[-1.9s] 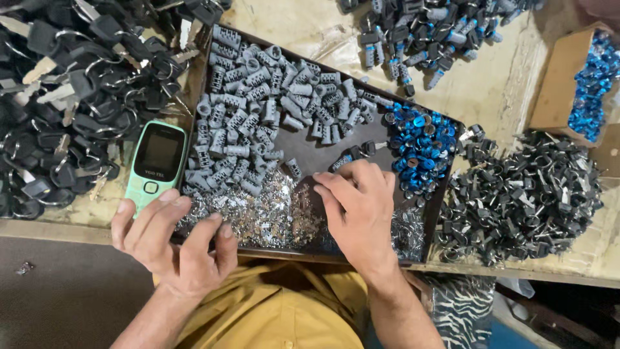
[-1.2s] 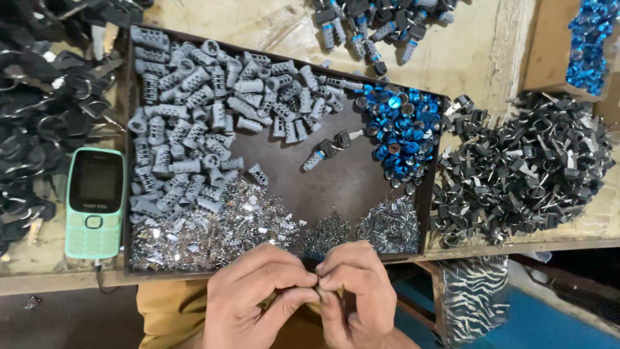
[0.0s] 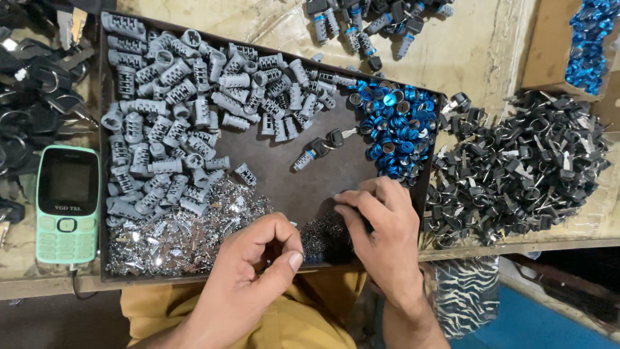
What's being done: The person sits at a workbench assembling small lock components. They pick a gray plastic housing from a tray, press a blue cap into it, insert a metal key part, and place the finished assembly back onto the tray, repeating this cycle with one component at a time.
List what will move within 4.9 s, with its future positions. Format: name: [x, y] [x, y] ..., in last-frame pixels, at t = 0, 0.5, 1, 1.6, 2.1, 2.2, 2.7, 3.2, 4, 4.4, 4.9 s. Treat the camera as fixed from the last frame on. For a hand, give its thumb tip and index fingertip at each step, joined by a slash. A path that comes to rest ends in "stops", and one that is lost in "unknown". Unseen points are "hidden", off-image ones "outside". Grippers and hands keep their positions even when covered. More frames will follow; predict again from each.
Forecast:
gray slotted lock housing: [246, 174] [246, 174] [246, 174] [246, 174] [246, 174] [246, 174] [246, 174] [246, 174] [246, 174] [246, 174] [309, 247]
left hand: [298, 258]/[287, 263] [299, 259]/[287, 263] [314, 259]/[306, 263] [319, 257]/[310, 259] [318, 258]/[307, 259] [318, 255]/[311, 257] [297, 258]/[295, 259] [317, 251]/[318, 261] [317, 263]/[312, 267] [274, 244]/[271, 250] [294, 251]/[288, 258]
right hand: [342, 206]/[343, 197] [339, 195]/[342, 188] [337, 258]/[335, 254] [340, 255]/[337, 252] [330, 258]/[331, 249] [335, 252]/[335, 241] [401, 240]/[404, 232] [330, 265]/[339, 258] [325, 266]/[337, 258] [299, 190]/[302, 168] [313, 248]/[305, 228]

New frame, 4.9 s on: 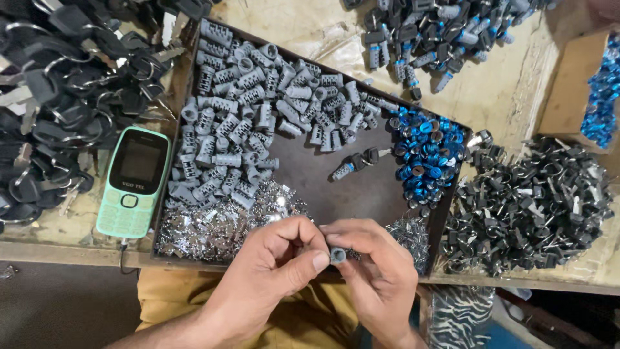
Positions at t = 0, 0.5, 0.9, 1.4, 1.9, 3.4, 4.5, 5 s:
gray slotted lock housing: [338, 255] [334, 271] [332, 261] hidden hidden [313, 260] hidden [314, 264]
black key pair with lock cylinder: [360, 160] [360, 160] [360, 160] [360, 160] [360, 160] [360, 160] [340, 280] [334, 271]
left hand: [322, 257]/[314, 263] [323, 274]/[305, 273] [325, 266]/[321, 260] [303, 268]/[304, 261] [309, 278]/[313, 269] [311, 264]/[316, 253] [299, 291]/[329, 268] [313, 273]/[318, 241]
right hand: [337, 257]/[335, 237] [338, 266]/[340, 251] [337, 268]/[342, 249] [388, 199]/[397, 183] [394, 214]/[401, 204] [343, 252]/[366, 218] [332, 286]/[346, 260] [341, 260]/[339, 243]

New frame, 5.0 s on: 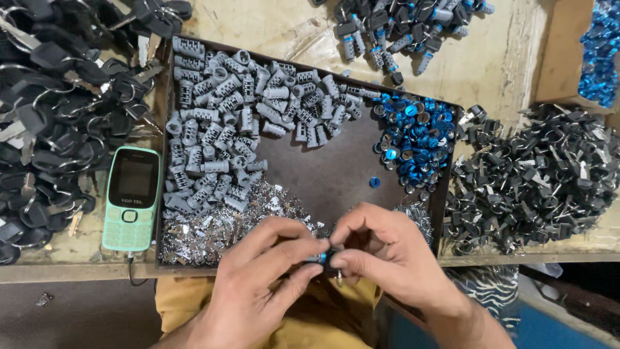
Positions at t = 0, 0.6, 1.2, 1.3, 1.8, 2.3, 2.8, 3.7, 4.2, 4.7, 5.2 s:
left hand: [313, 267]/[313, 235] [264, 252]/[260, 243] [318, 286]/[313, 274] [321, 285]/[318, 274] [330, 293]/[325, 290] [303, 269]/[296, 267] [307, 274]/[297, 272] [335, 260]/[326, 264] [339, 259]/[331, 265] [331, 257]/[326, 260] [309, 267]/[308, 267]
right hand: [341, 253]/[338, 236] [309, 210]/[304, 198] [324, 286]/[334, 276] [328, 288]/[339, 280] [329, 296]/[345, 284] [363, 211]/[365, 204] [368, 215]/[371, 208] [356, 266]/[353, 258] [356, 264]/[355, 257] [399, 243]/[401, 220] [427, 241]/[430, 236]

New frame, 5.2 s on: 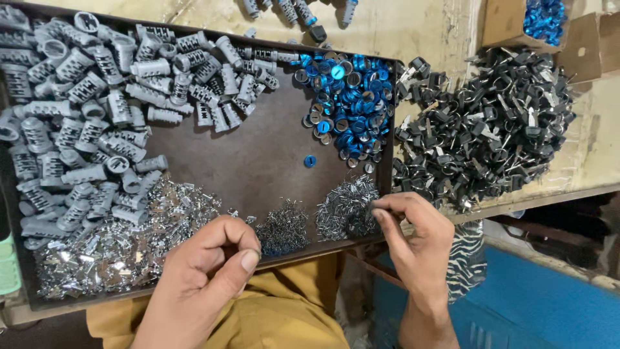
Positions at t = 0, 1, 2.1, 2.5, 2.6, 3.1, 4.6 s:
left hand: [254, 260]/[252, 260] [300, 250]/[300, 254] [331, 247]/[327, 252] [346, 244]/[341, 251] [345, 242]/[340, 248] [276, 226]/[272, 235] [251, 237]/[248, 247]
right hand: [381, 211]/[383, 205] [314, 252]/[321, 246] [333, 250]/[346, 245] [347, 250]/[358, 242] [349, 245]/[361, 236] [308, 142]/[311, 114] [269, 237]/[278, 221]

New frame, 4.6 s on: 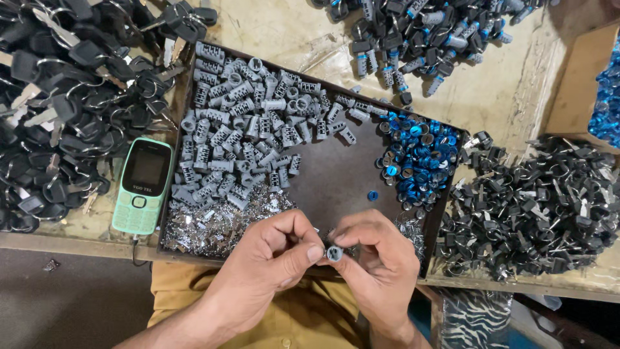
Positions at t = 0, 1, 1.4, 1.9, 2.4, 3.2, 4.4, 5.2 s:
shiny blue lock cap: hidden hidden hidden hidden [384, 180] [349, 254] [330, 259] [337, 262]
left hand: [317, 249]/[311, 256] [325, 263]/[312, 263] [328, 255]/[316, 258] [317, 252]/[319, 244] [325, 254]/[322, 248] [341, 267]/[334, 258] [328, 268]/[327, 225] [323, 263]/[330, 254]
right hand: [327, 253]/[341, 242] [333, 259]/[346, 249] [337, 253]/[350, 249] [344, 229]/[362, 215] [389, 186]/[397, 179] [351, 264]/[354, 244] [328, 306]/[336, 259] [504, 212]/[514, 202]

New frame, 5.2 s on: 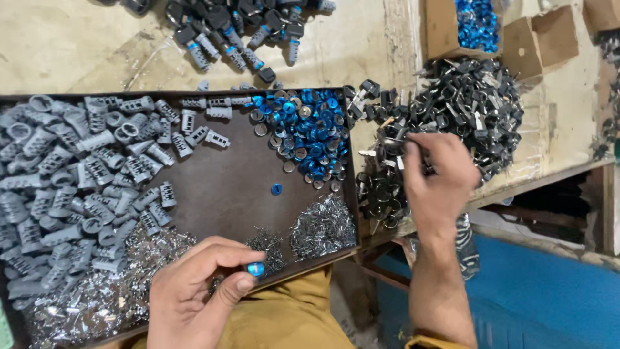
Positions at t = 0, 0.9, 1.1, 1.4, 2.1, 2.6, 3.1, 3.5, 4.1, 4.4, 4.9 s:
gray slotted lock housing: [247, 269] [231, 240] [227, 233] [189, 181] stops
shiny blue lock cap: [256, 269] [256, 279] [238, 230] [195, 170] stops
pair of black keys on ring: [392, 147] [285, 268] [270, 222] [211, 153] stops
left hand: [249, 272]/[255, 259] [242, 280]/[249, 259] [221, 268]/[204, 240] [170, 278]/[155, 270] [165, 304]/[156, 298] [186, 296]/[177, 287] [224, 317]/[227, 311] [239, 299]/[231, 300] [233, 284]/[227, 288] [244, 271]/[242, 277] [239, 273]/[242, 279]
right hand: [410, 148]/[413, 136] [272, 268]/[280, 268] [257, 225]/[259, 219] [233, 209]/[222, 191] [233, 240]/[206, 240] [224, 243]/[208, 238] [237, 310]/[236, 306] [255, 278]/[254, 263] [272, 207]/[268, 200] [258, 263]/[255, 257] [258, 264]/[258, 258]

